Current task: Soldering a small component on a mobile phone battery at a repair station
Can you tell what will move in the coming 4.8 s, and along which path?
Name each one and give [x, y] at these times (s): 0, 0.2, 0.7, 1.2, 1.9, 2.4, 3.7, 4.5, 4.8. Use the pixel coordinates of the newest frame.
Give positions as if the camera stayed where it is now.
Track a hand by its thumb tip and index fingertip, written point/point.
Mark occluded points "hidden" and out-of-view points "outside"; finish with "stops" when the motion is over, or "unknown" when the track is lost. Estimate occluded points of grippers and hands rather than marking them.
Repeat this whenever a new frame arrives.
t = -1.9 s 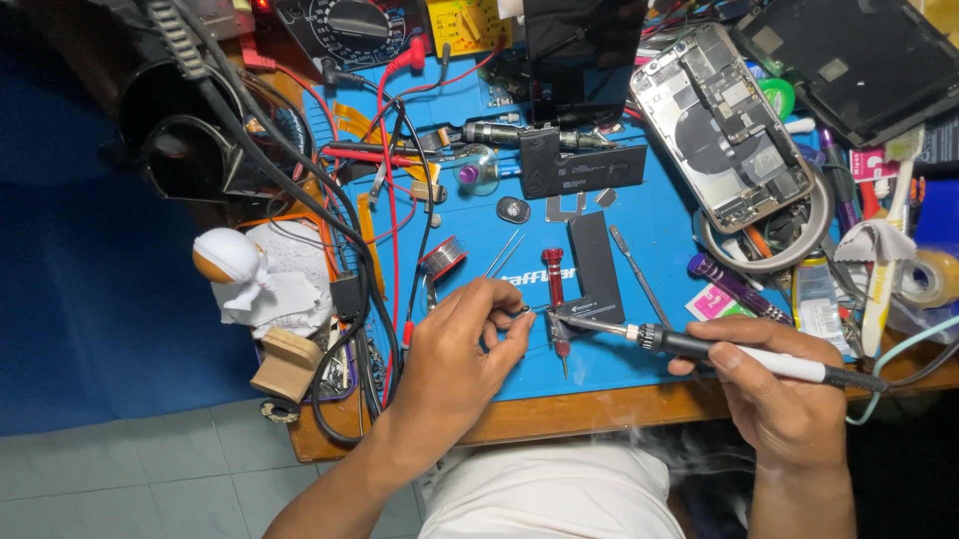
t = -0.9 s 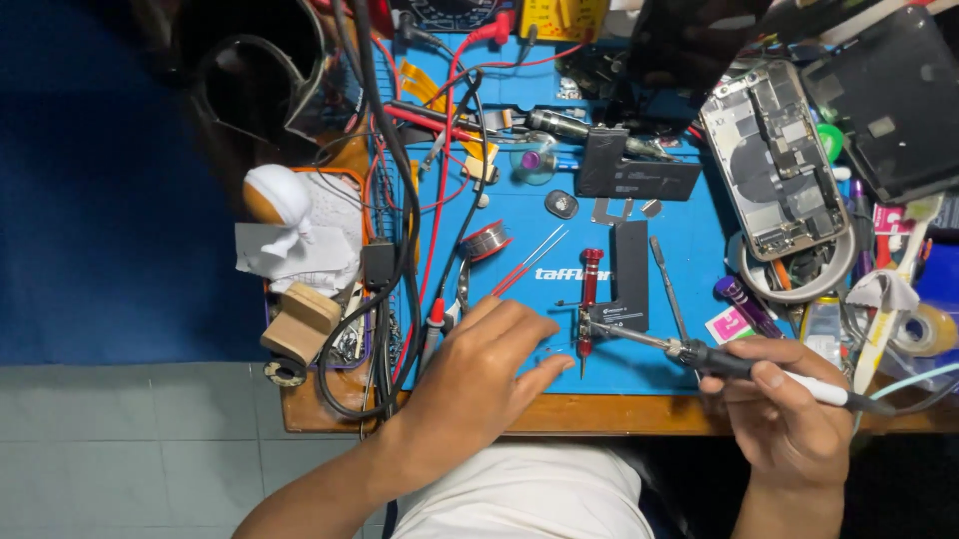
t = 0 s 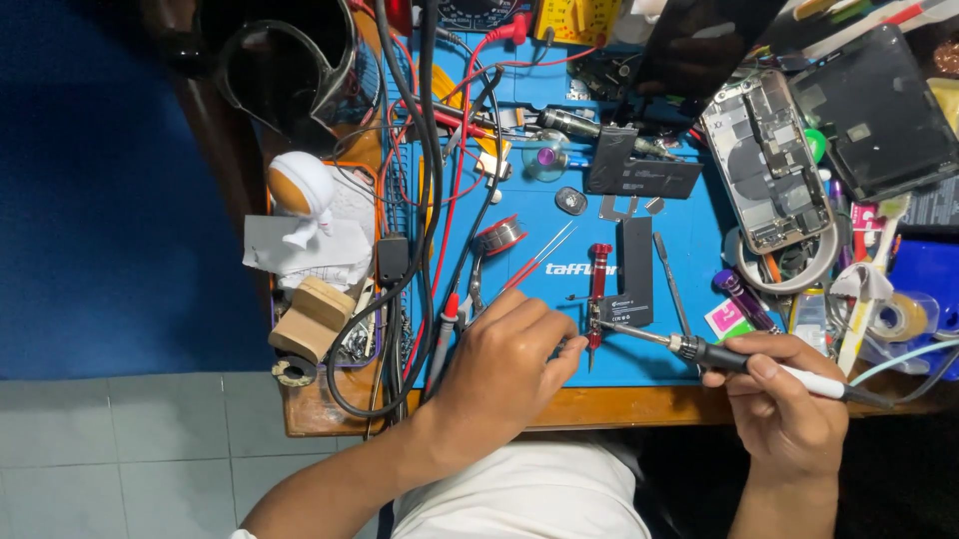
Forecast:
black and white soldering iron: [740, 361] [738, 361] [738, 362] [737, 362] [737, 363] [740, 362] [776, 405] stops
small battery circuit board with black flex connector: [587, 313] [587, 312] [586, 311] [585, 312] [587, 312] [583, 313] [626, 368] [631, 369] [635, 368]
left hand: [580, 343]/[566, 346] [582, 343]/[566, 349] [583, 343]/[567, 348] [584, 344]/[568, 346] [585, 343]/[566, 349] [577, 345]/[566, 352] [637, 400]/[631, 400] [647, 400]/[637, 397] [650, 402]/[641, 395]
right hand: [758, 359]/[734, 342] [756, 361]/[734, 344] [754, 362]/[733, 344] [752, 361]/[732, 346] [751, 362]/[731, 346] [756, 363]/[734, 344] [786, 402]/[763, 388] [790, 407]/[769, 394] [792, 409]/[768, 395]

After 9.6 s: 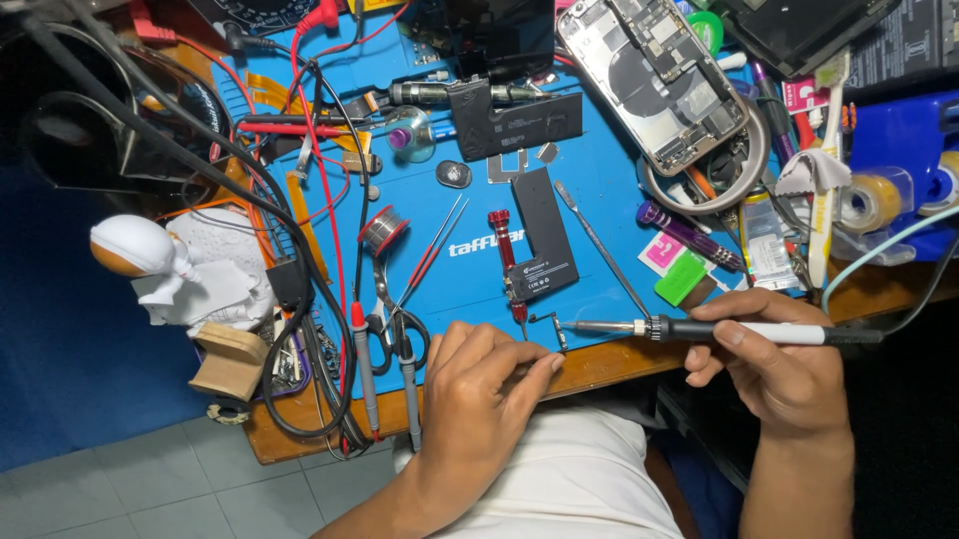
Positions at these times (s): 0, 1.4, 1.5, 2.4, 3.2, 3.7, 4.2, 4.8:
black and white soldering iron: [715, 331] [712, 330] [712, 330] [714, 329] [722, 335] [716, 337] [714, 336] [744, 335]
small battery circuit board with black flex connector: [557, 328] [558, 327] [557, 327] [557, 327] [551, 326] [550, 330] [551, 356] [566, 333]
left hand: [560, 362]/[550, 356] [560, 363]/[550, 357] [560, 363]/[550, 357] [560, 362]/[549, 356] [547, 362]/[537, 358] [548, 364]/[540, 358] [543, 393]/[535, 384] [560, 368]/[552, 363]
right hand: [723, 327]/[701, 312] [720, 326]/[699, 311] [721, 327]/[698, 311] [721, 326]/[698, 310] [729, 329]/[705, 315] [719, 331]/[697, 320] [719, 332]/[697, 319] [765, 333]/[736, 317]

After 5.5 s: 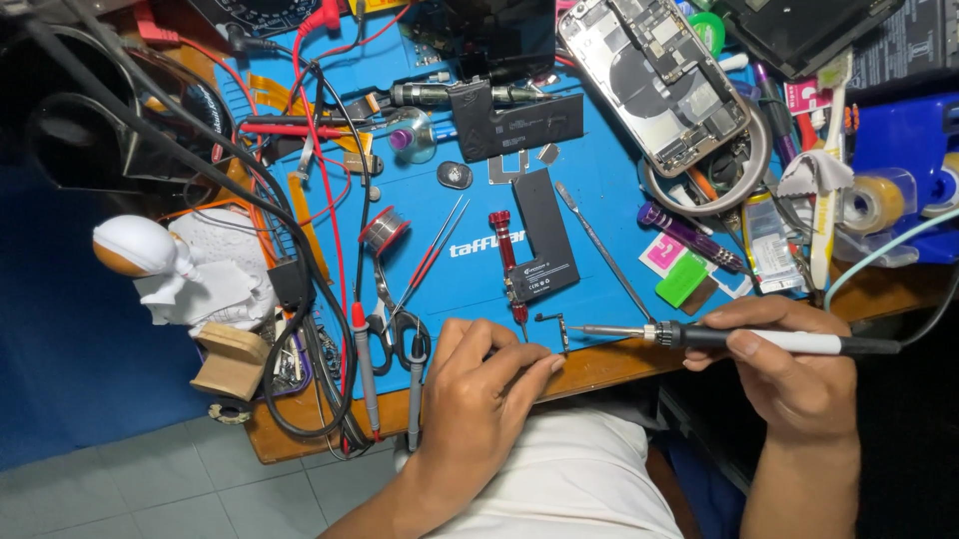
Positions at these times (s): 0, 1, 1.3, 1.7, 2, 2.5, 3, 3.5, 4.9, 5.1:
black and white soldering iron: [725, 340] [719, 337] [719, 336] [720, 334] [721, 332] [723, 343] [720, 342] [720, 340] outside outside
small battery circuit board with black flex connector: [563, 328] [564, 326] [562, 326] [563, 326] [563, 326] [563, 325] [562, 324] [562, 324] [544, 343] [501, 315]
left hand: [558, 362]/[551, 352] [561, 360]/[549, 349] [560, 360]/[548, 350] [561, 360]/[549, 349] [561, 361]/[549, 351] [560, 359]/[549, 349] [560, 359]/[548, 351] [563, 359]/[548, 351] [540, 380]/[536, 374] [484, 346]/[489, 343]
right hand: [736, 339]/[709, 318] [723, 335]/[703, 315] [725, 335]/[704, 314] [724, 333]/[704, 315] [724, 331]/[707, 312] [731, 344]/[708, 323] [727, 341]/[705, 323] [725, 341]/[703, 320] outside/[957, 309] outside

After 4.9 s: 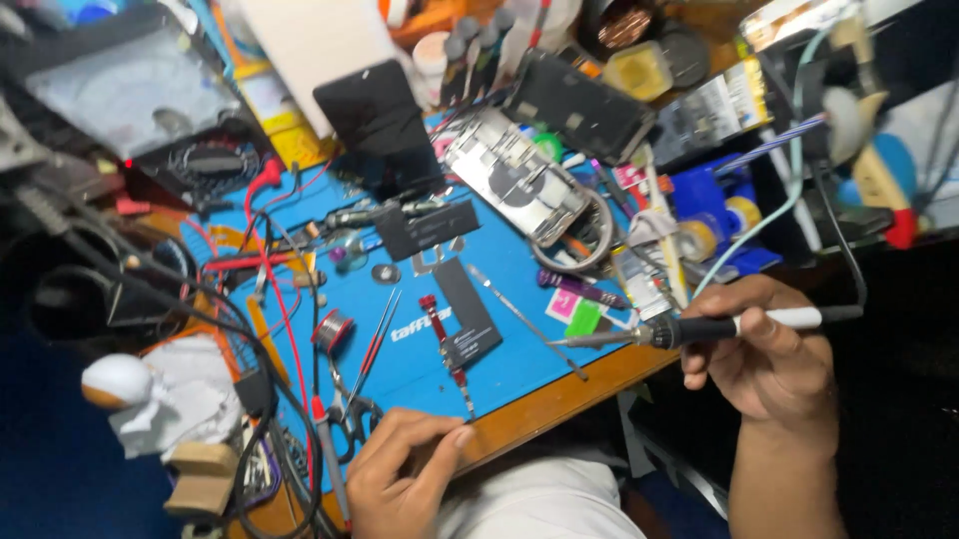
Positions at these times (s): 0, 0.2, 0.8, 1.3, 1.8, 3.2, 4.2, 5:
black and white soldering iron: [719, 326] [834, 217] [864, 96] [908, 61] outside outside outside outside
small battery circuit board with black flex connector: [466, 397] [428, 381] [476, 306] [497, 280] [442, 294] [399, 298] [397, 299] [407, 301]
left hand: [467, 427]/[464, 423] [417, 409]/[423, 406] [479, 347]/[479, 338] [496, 321]/[502, 315] [442, 318]/[450, 312] [400, 329]/[406, 326] [399, 332]/[402, 326] [408, 332]/[412, 329]
right hand: [749, 316]/[709, 309] [924, 186]/[822, 191] [919, 84]/[881, 65] [957, 73]/[931, 49] outside outside outside outside

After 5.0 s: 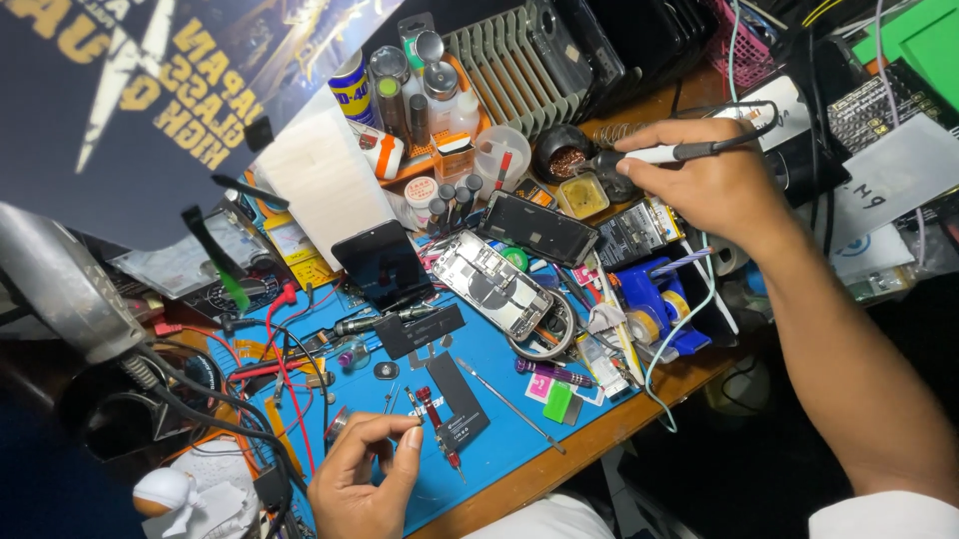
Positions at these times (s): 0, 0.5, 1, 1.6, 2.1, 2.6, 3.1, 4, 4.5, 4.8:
black and white soldering iron: [647, 156] [617, 151] [627, 154] [615, 150] [821, 119] [745, 128] [707, 143] [718, 154] [708, 159] [704, 145]
small battery circuit board with black flex connector: [414, 401] [404, 401] [406, 403] [404, 409] [406, 405] [407, 412] [407, 409] [422, 414] [417, 424] [431, 424]
left hand: [416, 429]/[418, 425] [409, 430]/[412, 424] [407, 431]/[414, 427] [406, 441]/[411, 435] [408, 432]/[413, 428] [410, 439]/[412, 435] [411, 438]/[413, 434] [423, 443]/[427, 439] [418, 452]/[423, 451] [431, 450]/[435, 444]
right hand: [624, 163]/[618, 147] [584, 161]/[583, 144] [607, 165]/[597, 148] [587, 165]/[581, 146] [802, 94]/[807, 96] [724, 117]/[723, 120] [728, 138]/[720, 130] [780, 158]/[755, 151] [759, 162]/[740, 156] [786, 192]/[768, 181]

